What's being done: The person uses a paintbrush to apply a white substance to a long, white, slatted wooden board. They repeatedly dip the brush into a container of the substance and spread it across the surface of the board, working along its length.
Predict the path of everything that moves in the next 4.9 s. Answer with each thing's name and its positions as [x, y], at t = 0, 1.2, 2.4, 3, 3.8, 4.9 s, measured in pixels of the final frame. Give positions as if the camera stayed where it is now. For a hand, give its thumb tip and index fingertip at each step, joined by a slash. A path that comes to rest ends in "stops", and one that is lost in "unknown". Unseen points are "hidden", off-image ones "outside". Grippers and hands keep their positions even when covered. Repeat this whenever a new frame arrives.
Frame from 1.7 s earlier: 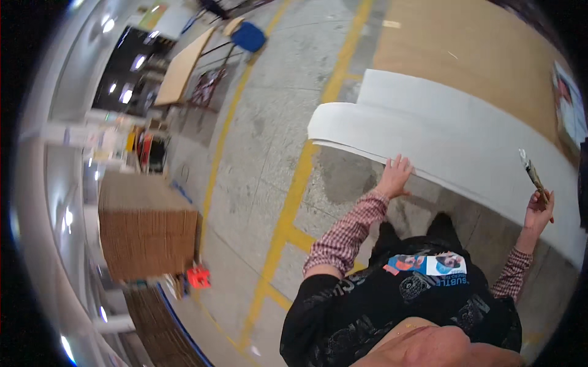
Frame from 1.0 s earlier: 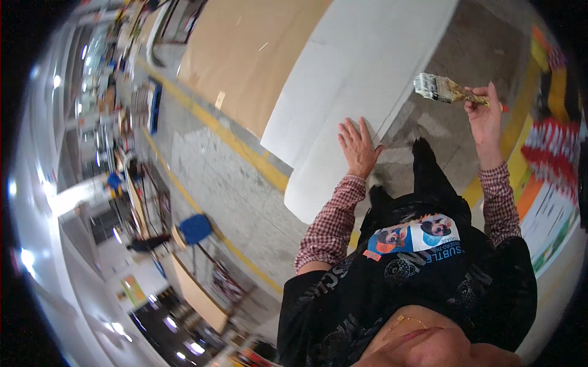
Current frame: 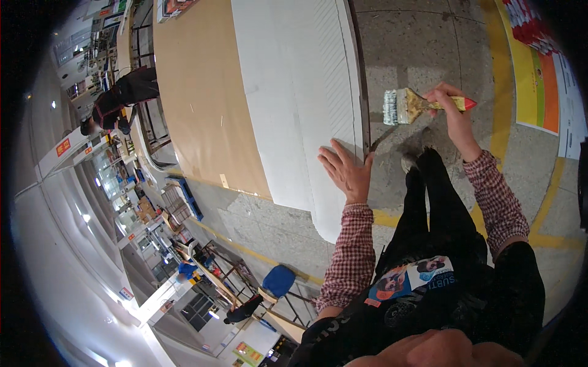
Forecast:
paintbrush with yellow, red-tipped handle: [422, 105] [399, 54] [400, 71] [406, 64] [397, 85] [400, 99]
left hand: [370, 154]/[330, 140] [355, 108]/[330, 91] [353, 106]/[327, 88] [368, 134]/[326, 121] [356, 134]/[325, 119] [360, 165]/[329, 149]
right hand: [437, 91]/[431, 100] [405, 39]/[398, 46] [409, 52]/[402, 62] [419, 50]/[411, 58] [405, 69]/[398, 75] [409, 91]/[401, 95]

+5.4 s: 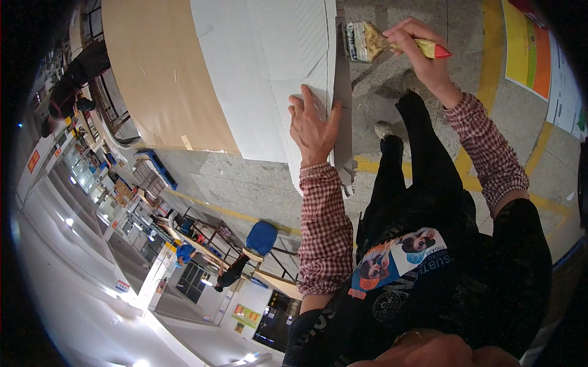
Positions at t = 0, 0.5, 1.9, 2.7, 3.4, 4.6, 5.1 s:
paintbrush with yellow, red-tipped handle: [389, 44] [396, 82] [385, 121] [384, 135] [397, 159] [386, 182] [387, 186]
left hand: [339, 105]/[301, 88] [351, 113]/[301, 104] [342, 131]/[302, 115] [338, 156]/[308, 137] [353, 156]/[312, 150] [344, 164]/[312, 152] [348, 174]/[321, 158]
right hand: [398, 40]/[389, 43] [411, 72]/[401, 78] [392, 114]/[387, 114] [389, 130]/[383, 128] [409, 158]/[401, 157] [394, 181]/[389, 177] [395, 187]/[390, 182]

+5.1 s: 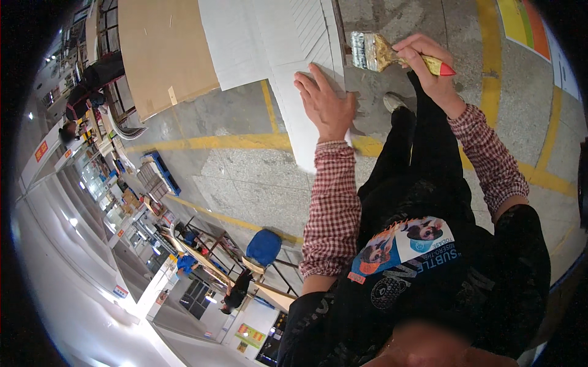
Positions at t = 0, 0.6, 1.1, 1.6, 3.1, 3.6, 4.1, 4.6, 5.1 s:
paintbrush with yellow, red-tipped handle: [396, 57] [386, 65] [384, 68] [384, 80] hidden hidden hidden hidden hidden
left hand: [347, 95]/[309, 66] [335, 97]/[306, 67] [337, 95]/[306, 67] [340, 97]/[309, 69] [283, 41]/[243, 45] unknown
right hand: [407, 51]/[398, 52] [395, 61]/[388, 62] [393, 64]/[386, 65] [390, 73]/[388, 77] unknown

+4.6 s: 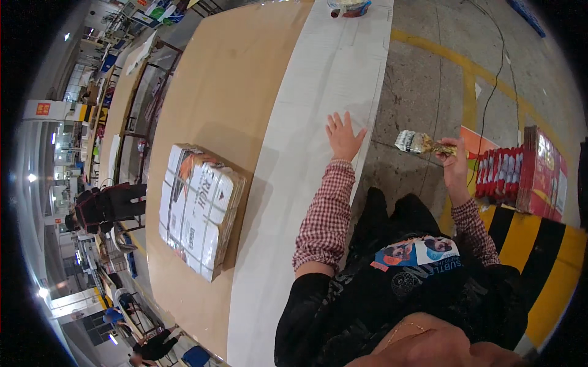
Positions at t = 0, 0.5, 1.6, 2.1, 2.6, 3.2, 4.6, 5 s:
paintbrush with yellow, red-tipped handle: [433, 147] [420, 67] [404, 55] [404, 59] [407, 71] [399, 2] outside outside
left hand: [366, 128]/[344, 110] [378, 80]/[357, 65] [369, 82]/[363, 74] [370, 80]/[364, 73] [373, 82]/[363, 72] [376, 104]/[357, 88] [374, 106]/[355, 87] [377, 102]/[358, 84]
right hand: [463, 138]/[447, 137] [435, 59]/[427, 64] [412, 51]/[409, 55] [410, 58]/[409, 60] [413, 70]/[412, 72] outside outside outside

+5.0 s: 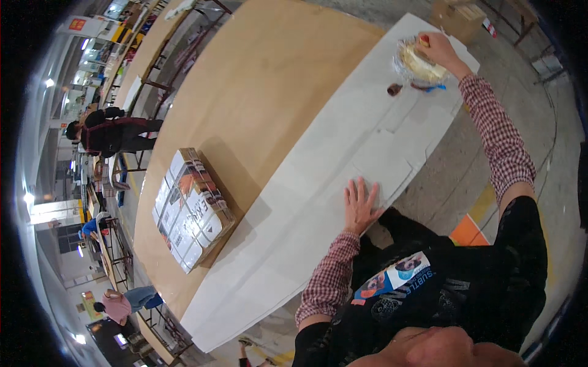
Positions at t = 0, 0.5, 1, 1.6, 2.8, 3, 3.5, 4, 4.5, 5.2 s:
paintbrush with yellow, red-tipped handle: [422, 48] [477, 148] [425, 211] [421, 209] [416, 218] [405, 226] [411, 221] [398, 233] [382, 248] [373, 259]
left hand: [383, 208]/[374, 183] [381, 207]/[375, 183] [375, 203]/[373, 184] [375, 204]/[373, 185] [369, 210]/[368, 192] [369, 210]/[367, 192] [358, 228]/[351, 206] [355, 223]/[353, 206] [357, 227]/[351, 207] [341, 238]/[339, 222]
right hand: [417, 42]/[424, 40] [500, 145]/[493, 141] [439, 211]/[431, 211] [432, 208]/[426, 209] [425, 219]/[420, 220] [414, 225]/[410, 225] [419, 223]/[415, 223] [406, 234]/[401, 235] [391, 247]/[387, 247] [379, 260]/[376, 260]

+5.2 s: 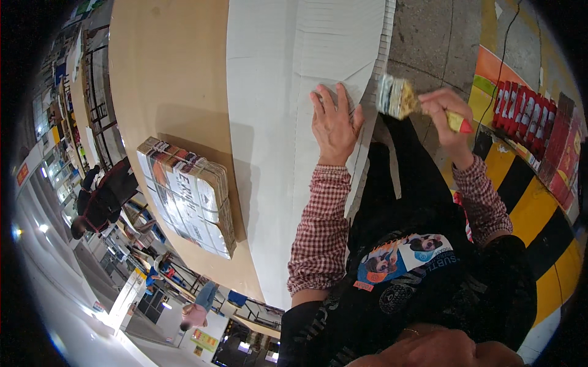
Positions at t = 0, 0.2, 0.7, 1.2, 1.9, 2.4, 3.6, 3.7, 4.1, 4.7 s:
paintbrush with yellow, red-tipped handle: [419, 105] [415, 105] [411, 119] [402, 148] [397, 180] [397, 193] [399, 190] [401, 188] [393, 201] [376, 219]
left hand: [357, 106]/[339, 85] [359, 104]/[339, 84] [357, 142]/[334, 122] [353, 140]/[334, 121] [342, 166]/[330, 149] [353, 186]/[327, 170] [338, 205]/[322, 191] stops
right hand: [429, 102]/[425, 105] [425, 104]/[419, 106] [421, 118]/[416, 119] [409, 148]/[407, 148] [406, 178]/[402, 178] [404, 193]/[401, 191] [409, 190]/[403, 186] [412, 188]/[406, 183] [402, 200]/[397, 197] [383, 219]/[380, 217]

